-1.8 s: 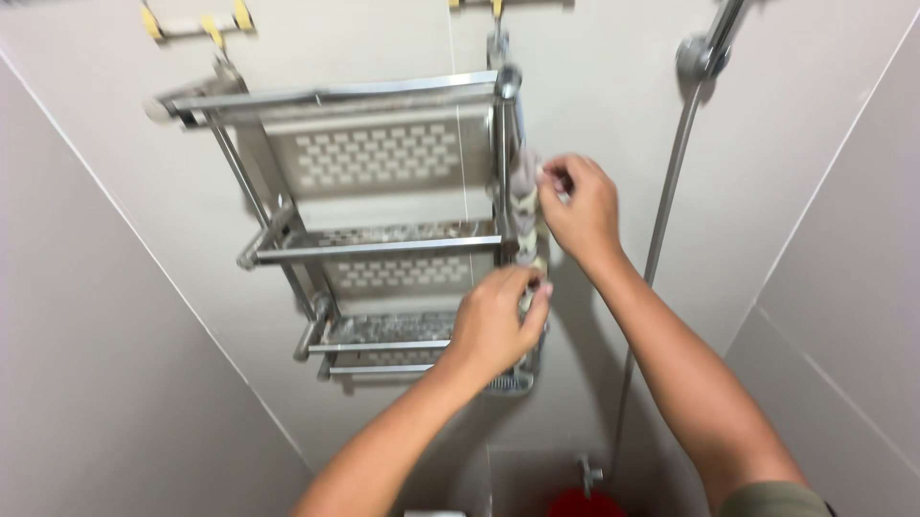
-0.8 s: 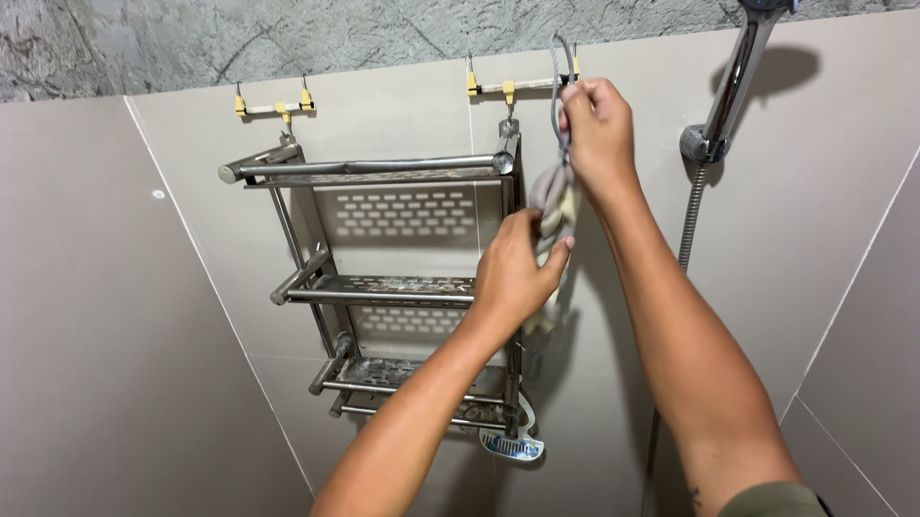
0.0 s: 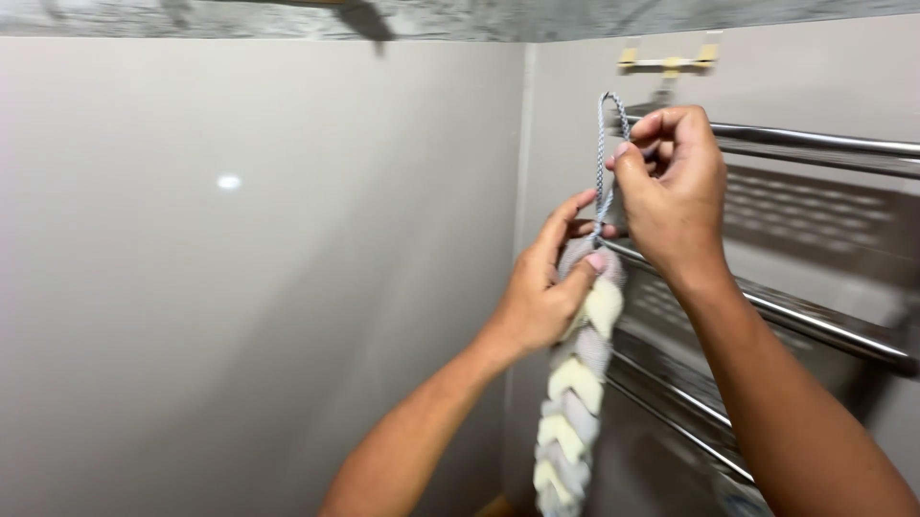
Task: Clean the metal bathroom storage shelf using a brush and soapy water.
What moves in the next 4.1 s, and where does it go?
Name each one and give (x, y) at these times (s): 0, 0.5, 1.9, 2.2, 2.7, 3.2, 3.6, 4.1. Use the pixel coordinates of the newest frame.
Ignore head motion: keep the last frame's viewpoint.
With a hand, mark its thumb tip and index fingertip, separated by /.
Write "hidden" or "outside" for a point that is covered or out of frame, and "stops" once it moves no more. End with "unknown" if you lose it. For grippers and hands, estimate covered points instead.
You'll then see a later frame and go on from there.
braided lilac and cream bath scrubber: (575, 388) (390, 241) (333, 264) stops
left hand: (595, 259)/(593, 192) (370, 130)/(373, 77) (401, 277)/(393, 255) (473, 416)/(473, 400) outside outside outside outside
right hand: (626, 142)/(640, 130) (391, 28)/(374, 10) (422, 273)/(420, 273) (484, 446)/(484, 449) outside outside outside outside

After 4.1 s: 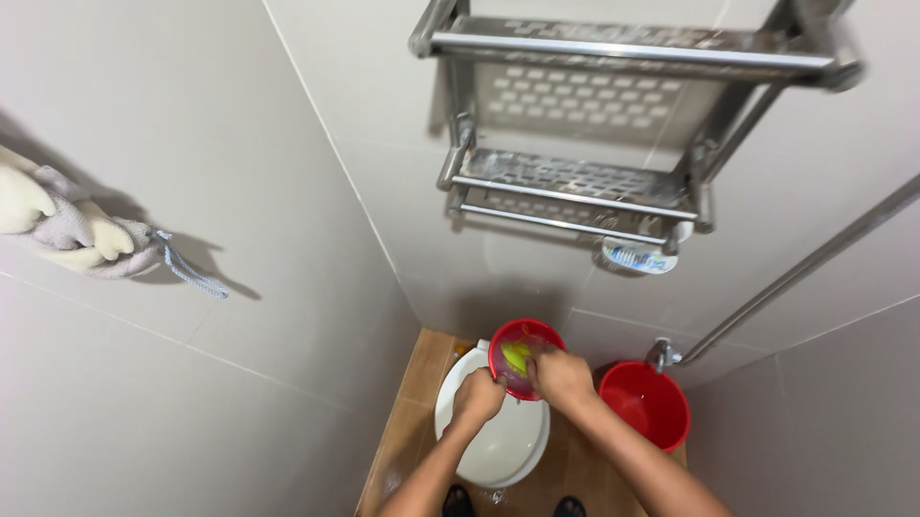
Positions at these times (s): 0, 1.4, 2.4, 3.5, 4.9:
red plastic water dipper: (525, 358) (468, 279) (467, 287) (506, 289) (499, 367)
lime green scrub brush: (519, 359) (592, 165) (505, 157) (595, 149) (501, 361)
left hand: (502, 376)/(497, 383) (454, 316)/(451, 320) (451, 321)/(446, 328) (487, 325)/(485, 326) (487, 383)/(480, 382)
right hand: (529, 360)/(537, 356) (605, 168)/(612, 164) (528, 162)/(522, 146) (600, 166)/(593, 146) (513, 369)/(513, 363)

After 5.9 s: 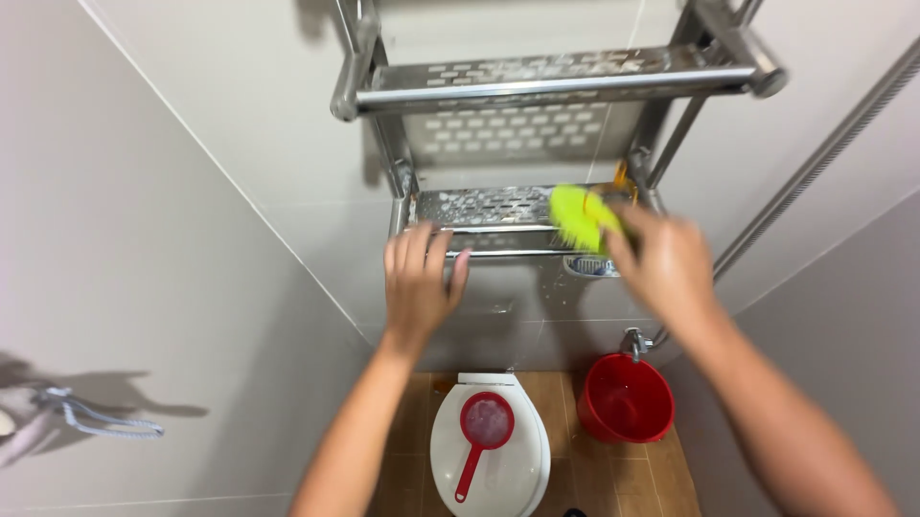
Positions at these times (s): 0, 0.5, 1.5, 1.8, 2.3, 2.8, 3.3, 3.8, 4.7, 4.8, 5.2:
lime green scrub brush: (586, 220) (553, 209) (508, 193) (471, 190) (442, 179) (442, 185) (457, 209) (413, 219) (457, 212) (468, 199) (556, 193)
left hand: (466, 253)/(448, 231) (473, 239)/(436, 230) (440, 220)/(401, 187) (434, 220)/(399, 186) (435, 222)/(399, 196) (432, 222)/(395, 197) (432, 223)/(401, 202) (444, 237)/(372, 206) (461, 242)/(411, 203) (461, 244)/(414, 207) (459, 232)/(407, 199)
right hand: (608, 235)/(613, 219) (571, 208)/(545, 192) (514, 194)/(500, 186) (479, 187)/(476, 180) (453, 177)/(452, 165) (446, 182)/(442, 167) (470, 212)/(460, 197) (421, 215)/(415, 200) (471, 204)/(464, 187) (475, 201)/(471, 188) (575, 194)/(576, 182)

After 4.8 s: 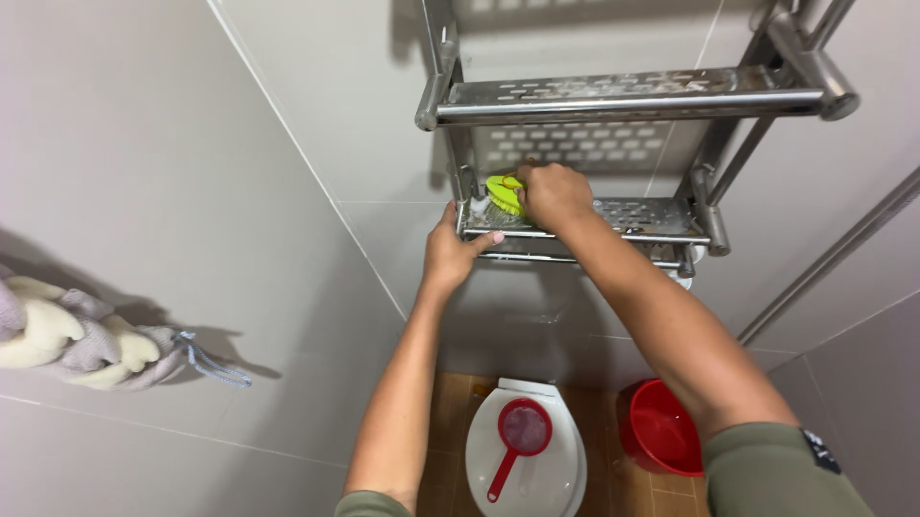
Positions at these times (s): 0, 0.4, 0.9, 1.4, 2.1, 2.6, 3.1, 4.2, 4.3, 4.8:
lime green scrub brush: (510, 195) (594, 193) (574, 184) (654, 197) (632, 199) (682, 203) (681, 201) (660, 180) (657, 179) (663, 167)
left hand: (502, 236)/(461, 201) (500, 225)/(456, 193) (566, 175)/(553, 183) (656, 206)/(646, 181) (644, 207)/(637, 180) (686, 216)/(698, 188) (689, 215)/(692, 190) (667, 185)/(661, 163) (664, 184)/(660, 162) (657, 173)/(654, 155)
right hand: (517, 197)/(514, 186) (613, 194)/(615, 183) (606, 226)/(604, 204) (694, 238)/(712, 206) (699, 239)/(719, 205) (693, 245)/(714, 215) (700, 243)/(710, 219) (701, 241)/(709, 215) (698, 241)/(706, 216) (693, 244)/(704, 217)

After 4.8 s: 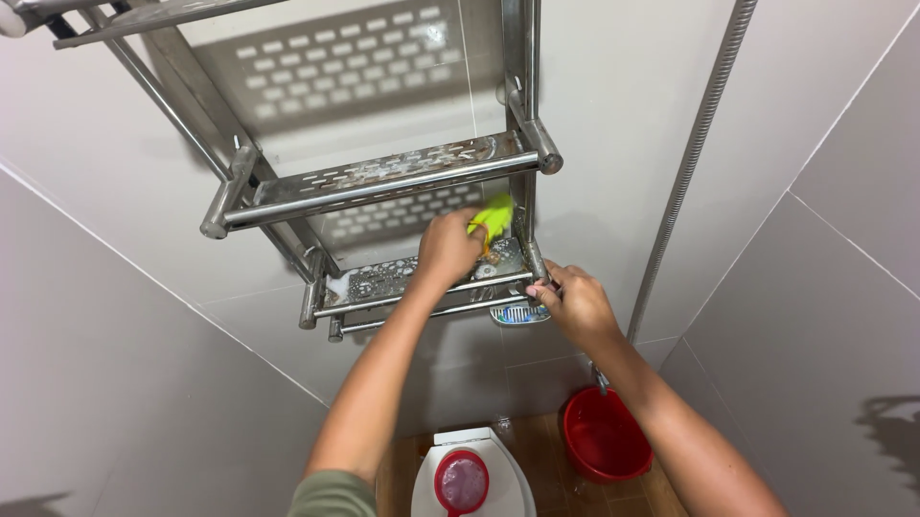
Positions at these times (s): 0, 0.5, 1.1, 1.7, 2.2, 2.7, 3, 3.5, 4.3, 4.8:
lime green scrub brush: (490, 223) (486, 247) (497, 254) (474, 262) (459, 268) (464, 268) (367, 287) (375, 284) (387, 255) (377, 224)
left hand: (484, 229)/(481, 212) (493, 302)/(488, 241) (414, 310)/(405, 281) (374, 311)/(355, 294) (377, 310)/(348, 282) (367, 312)/(331, 267) (363, 315)/(324, 259) (362, 312)/(321, 261) (365, 313)/(323, 264) (362, 310)/(330, 267)
right hand: (530, 289)/(536, 260) (492, 250)/(500, 247) (502, 242)/(506, 233) (479, 264)/(467, 252) (470, 278)/(456, 262) (474, 276)/(453, 260) (380, 293)/(360, 281) (391, 293)/(372, 278) (389, 259)/(403, 252) (395, 234)/(372, 220)

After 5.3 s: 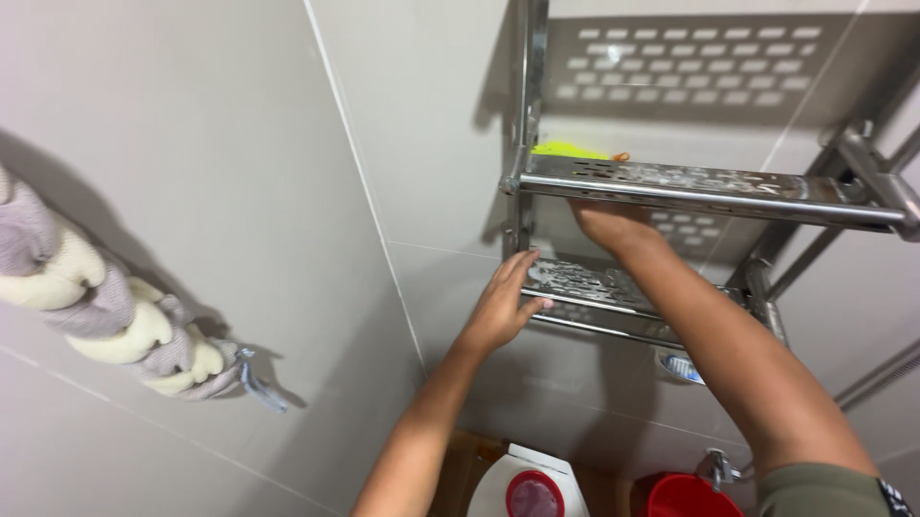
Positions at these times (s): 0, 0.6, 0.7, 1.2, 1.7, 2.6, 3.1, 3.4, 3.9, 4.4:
lime green scrub brush: (572, 152) (559, 207) (555, 209) (534, 217) (551, 223) (738, 145) (562, 169) (698, 173) (700, 176) (702, 187)
left hand: (550, 302)/(535, 250) (547, 302)/(537, 266) (548, 302)/(539, 265) (549, 299)/(539, 266) (550, 301)/(542, 270) (532, 204)/(484, 165) (512, 184)/(505, 161) stops
right hand: (576, 193)/(583, 172) (561, 232)/(533, 211) (549, 225)/(531, 212) (553, 242)/(523, 224) (570, 244)/(537, 232) (736, 159)/(753, 117) (570, 185)/(563, 160) (693, 187)/(686, 159) (688, 186)/(677, 163) (689, 192)/(675, 176)

